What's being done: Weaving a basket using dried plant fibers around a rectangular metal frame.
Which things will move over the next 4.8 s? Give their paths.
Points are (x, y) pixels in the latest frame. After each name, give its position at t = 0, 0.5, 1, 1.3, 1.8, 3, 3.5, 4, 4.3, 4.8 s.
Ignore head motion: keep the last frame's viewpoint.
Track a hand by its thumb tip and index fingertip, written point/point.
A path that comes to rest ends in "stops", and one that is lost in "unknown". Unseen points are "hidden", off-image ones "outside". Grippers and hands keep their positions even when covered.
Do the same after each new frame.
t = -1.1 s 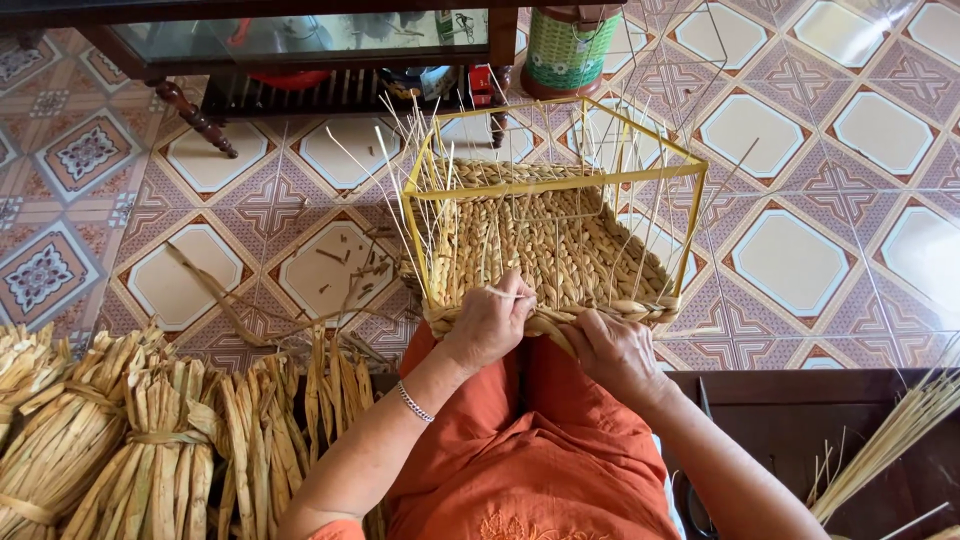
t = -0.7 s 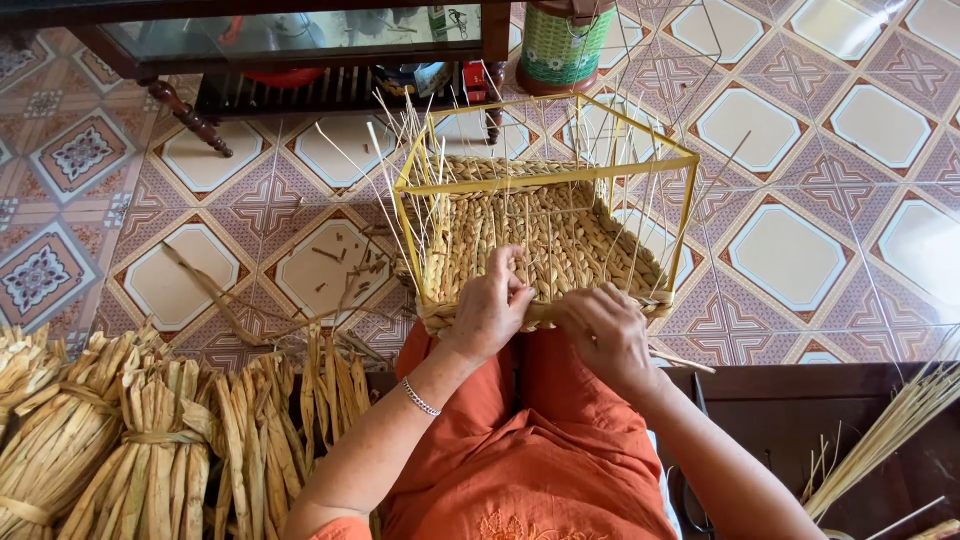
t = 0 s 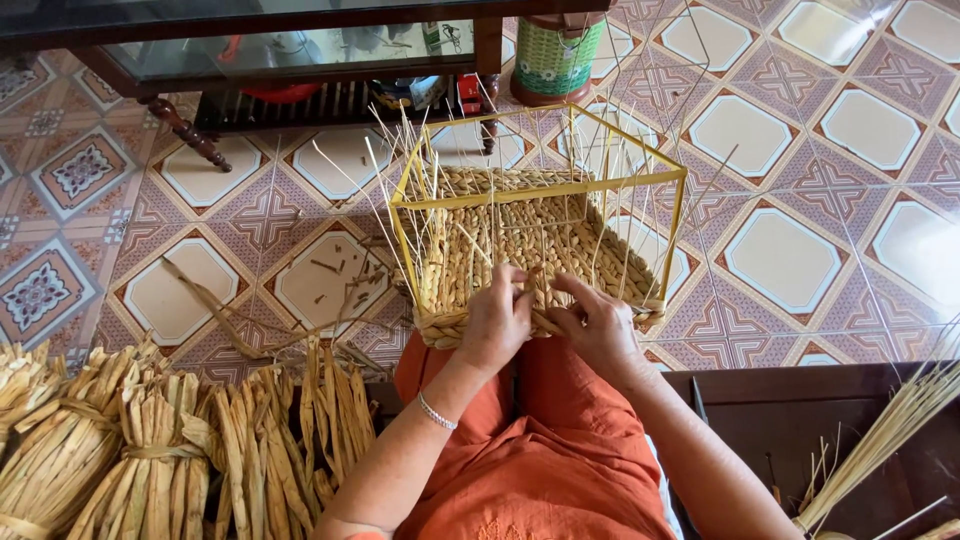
woven basket with yellow metal frame: (533, 240) (528, 241) (530, 239) (521, 236) (524, 234) (513, 239) stops
short dried fiber strand: (570, 307) (571, 312) (614, 392) (600, 389) (600, 389) (600, 389) (599, 378) (585, 368) (577, 362) (588, 386)
long dried fiber strand: hidden hidden hidden hidden hidden (561, 337) (761, 251) (658, 345) (664, 333) (682, 340)
left hand: (533, 291)/(526, 280) (557, 291)/(537, 294) (550, 291)/(537, 295) (465, 298)/(471, 296) (343, 398)/(330, 398) (514, 320)/(509, 314) (516, 303)/(521, 275) (508, 302)/(521, 279) (518, 308)/(520, 307) (519, 314)/(529, 290)
right hand: (555, 311)/(561, 272) (558, 306)/(566, 299) (581, 325)/(583, 317) (623, 310)/(645, 296) (624, 313)/(656, 294) (661, 292)/(634, 286) (731, 273)/(735, 261) (539, 296)/(551, 300) (538, 304)/(544, 302) (553, 317)/(567, 308)

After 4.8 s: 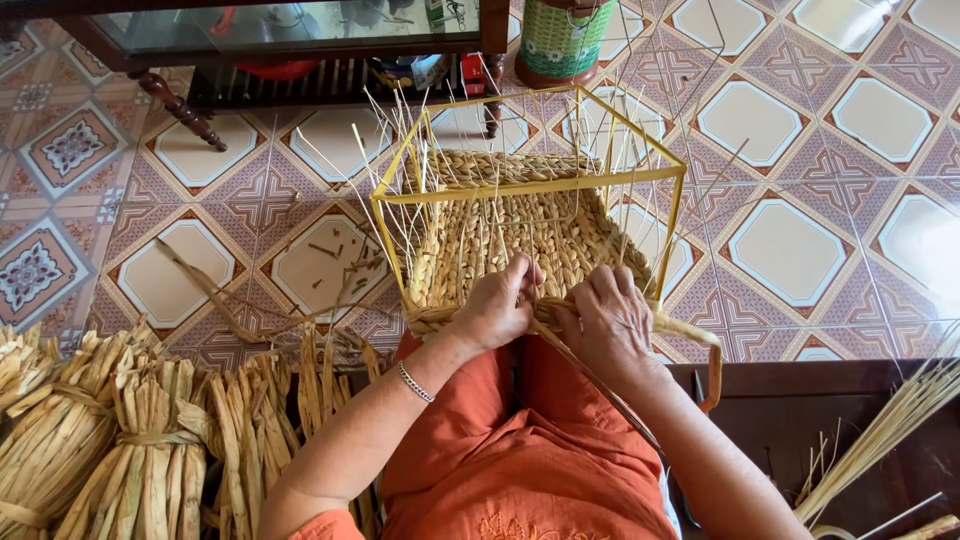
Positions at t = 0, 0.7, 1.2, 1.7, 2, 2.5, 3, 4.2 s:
woven basket with yellow metal frame: (525, 229) (516, 231) (521, 228) (515, 230) (518, 233) (513, 232) (485, 228) (484, 237)
short dried fiber strand: (593, 378) (568, 327) (637, 312) (638, 289) (619, 307) (598, 305) (561, 314) (613, 322)
long dried fiber strand: (690, 333) (660, 340) (686, 360) (642, 384) (645, 382) (629, 378) (598, 398) hidden
left hand: (524, 304)/(534, 280) (525, 281)/(531, 258) (543, 320)/(563, 287) (570, 314)/(558, 302) (556, 304)/(556, 295) (556, 286)/(546, 274) (516, 278)/(506, 274) (375, 395)/(356, 405)
right hand: (559, 308)/(574, 299) (566, 353)/(576, 324) (588, 314)/(574, 297) (583, 296)/(589, 297) (571, 303)/(580, 300) (604, 306)/(625, 307) (583, 315)/(609, 320) (536, 340)/(518, 311)

